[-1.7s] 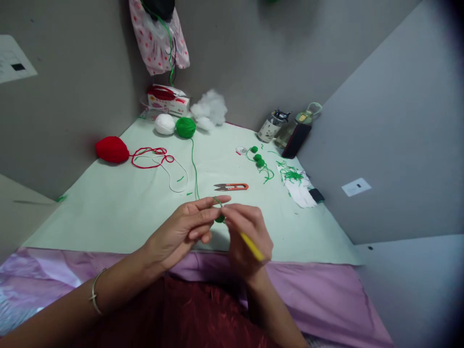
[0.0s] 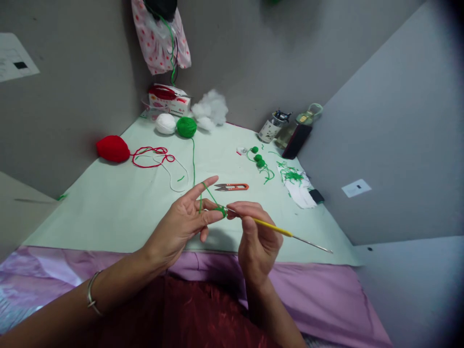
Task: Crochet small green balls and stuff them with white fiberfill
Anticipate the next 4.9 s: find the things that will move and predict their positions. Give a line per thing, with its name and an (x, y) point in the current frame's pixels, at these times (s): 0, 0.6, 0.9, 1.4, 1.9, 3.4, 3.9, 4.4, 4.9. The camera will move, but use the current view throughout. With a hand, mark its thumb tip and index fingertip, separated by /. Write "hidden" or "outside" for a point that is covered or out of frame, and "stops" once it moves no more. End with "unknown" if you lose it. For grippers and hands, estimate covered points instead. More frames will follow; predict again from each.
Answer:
yellow-handled crochet hook: (276, 228) (279, 221) (281, 231) (282, 227) (282, 227) (277, 213) (285, 225) (274, 232) (269, 206)
left hand: (228, 212)/(217, 176) (225, 208)/(225, 197) (225, 207)/(222, 204) (224, 205)/(222, 204) (225, 206)/(223, 206) (226, 208)/(224, 183) (228, 205)/(228, 188) (225, 202)/(229, 192) (227, 208)/(229, 193)
right hand: (245, 214)/(235, 212) (255, 212)/(243, 211) (251, 214)/(241, 211) (254, 216)/(242, 213) (254, 217)/(243, 213) (254, 209)/(243, 208) (253, 213)/(240, 209) (241, 215)/(233, 208) (255, 203)/(240, 206)

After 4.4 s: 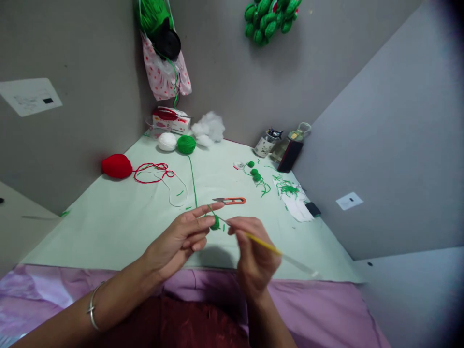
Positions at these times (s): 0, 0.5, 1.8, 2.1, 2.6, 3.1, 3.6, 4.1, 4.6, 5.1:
yellow-handled crochet hook: (267, 246) (262, 220) (256, 229) (261, 222) (233, 275) (227, 271) (261, 230) (268, 252) (272, 252) (276, 245)
left hand: (222, 217)/(225, 206) (223, 222)/(226, 208) (223, 223)/(225, 203) (221, 224)/(226, 206) stops
right hand: (237, 230)/(228, 222) (250, 218)/(236, 221) (235, 220)/(227, 221) (246, 219)/(235, 222) (224, 240)/(213, 231) (218, 241)/(209, 230) (235, 222)/(227, 222) (236, 238)/(226, 233) (238, 238)/(226, 234) (245, 234)/(233, 233)

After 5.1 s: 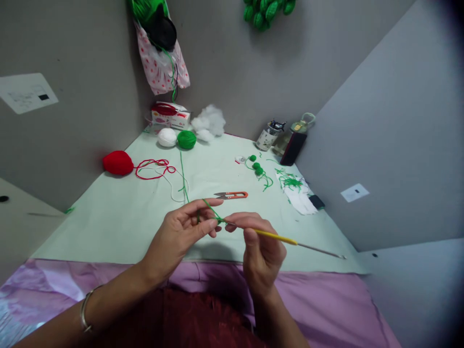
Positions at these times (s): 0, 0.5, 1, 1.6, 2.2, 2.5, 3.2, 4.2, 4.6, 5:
yellow-handled crochet hook: (278, 238) (235, 271) (256, 243) (264, 216) (241, 264) (260, 233) (265, 218) (267, 229) (268, 238) (263, 215)
right hand: (246, 228)/(234, 226) (223, 234)/(213, 227) (227, 225)/(219, 219) (245, 214)/(234, 215) (226, 234)/(216, 225) (234, 220)/(223, 220) (243, 214)/(231, 214) (241, 221)/(231, 222) (239, 225)/(231, 218) (246, 214)/(236, 214)

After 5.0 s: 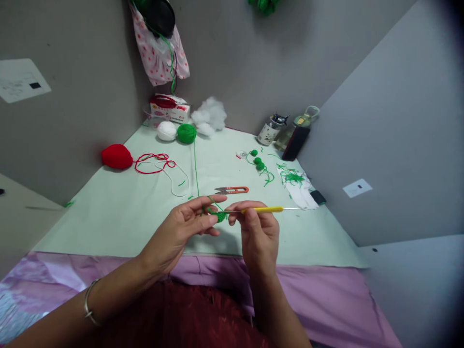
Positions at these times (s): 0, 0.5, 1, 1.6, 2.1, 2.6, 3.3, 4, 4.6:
yellow-handled crochet hook: (265, 210) (275, 235) (257, 255) (264, 236) (267, 219) (264, 218) (264, 253) (236, 254) (262, 217)
left hand: (222, 215)/(227, 197) (219, 218)/(222, 196) (221, 211)/(226, 200) (219, 208)/(225, 200) (220, 212)/(227, 195) (229, 218)/(233, 198) (221, 220)/(225, 196) (225, 213)/(226, 194) (219, 212)/(219, 188)
right hand: (247, 208)/(237, 208) (241, 226)/(233, 219) (231, 228)/(222, 218) (236, 220)/(227, 212) (242, 212)/(234, 210) (239, 212)/(231, 211) (232, 232)/(220, 224) (224, 225)/(216, 215) (239, 211)/(231, 210)

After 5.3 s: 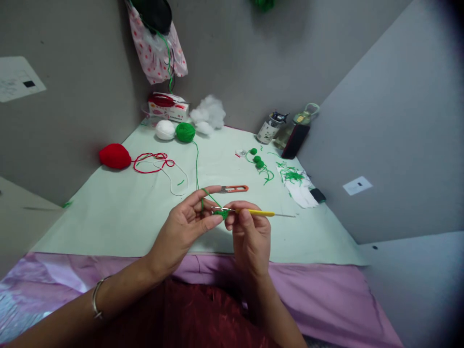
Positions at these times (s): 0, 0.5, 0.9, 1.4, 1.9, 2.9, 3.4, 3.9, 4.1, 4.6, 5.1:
yellow-handled crochet hook: (257, 213) (275, 211) (247, 268) (265, 224) (264, 220) (241, 267) (272, 222) (235, 252) (270, 214) (253, 221) (248, 212)
small green crochet piece: (223, 215) (220, 216) (216, 216) (219, 215) (222, 217) (218, 214) (210, 208) (214, 208) (213, 209) (208, 216) (204, 218)
left hand: (224, 214)/(221, 188) (223, 217)/(223, 190) (225, 218)/(220, 189) (227, 215)/(227, 192) (225, 212)/(228, 196) (223, 216)/(220, 190) (216, 202)/(216, 185) (223, 206)/(225, 189) (216, 205)/(220, 190) (213, 212)/(215, 188) (208, 216)/(210, 193)
right hand: (241, 208)/(232, 207) (253, 210)/(241, 212) (225, 230)/(214, 222) (238, 213)/(228, 211) (239, 212)/(231, 211) (221, 230)/(212, 221) (248, 210)/(238, 209) (220, 224)/(217, 210) (244, 208)/(234, 206) (228, 212)/(219, 209) (224, 208)/(214, 207)

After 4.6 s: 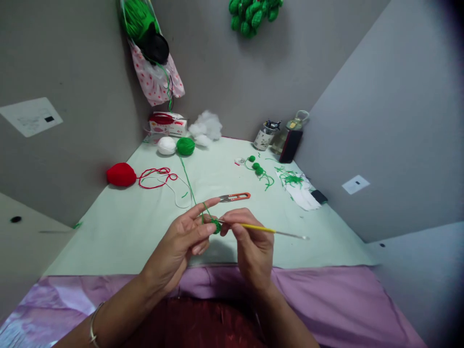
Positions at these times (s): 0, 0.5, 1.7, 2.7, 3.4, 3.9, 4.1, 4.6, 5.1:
yellow-handled crochet hook: (259, 228) (254, 220) (255, 223) (224, 267) (248, 219) (253, 216) (251, 210) (238, 264) (252, 231)
small green crochet piece: (216, 226) (212, 228) (206, 230) (206, 223) (211, 226) (209, 224) (208, 225) (205, 225) (210, 225)
left hand: (221, 222)/(220, 199) (216, 226)/(216, 204) (210, 223)/(211, 201) (212, 219)/(213, 202) (216, 219)/(216, 200) (215, 224)/(214, 202) (214, 225)/(214, 205) (214, 226)/(208, 200) (217, 225)/(216, 206)
right hand: (235, 221)/(226, 219) (230, 218)/(221, 218) (232, 221)/(223, 222) (215, 235)/(205, 225) (226, 215)/(218, 214) (231, 214)/(222, 214) (237, 210)/(228, 215) (216, 239)/(202, 230) (222, 225)/(213, 220)

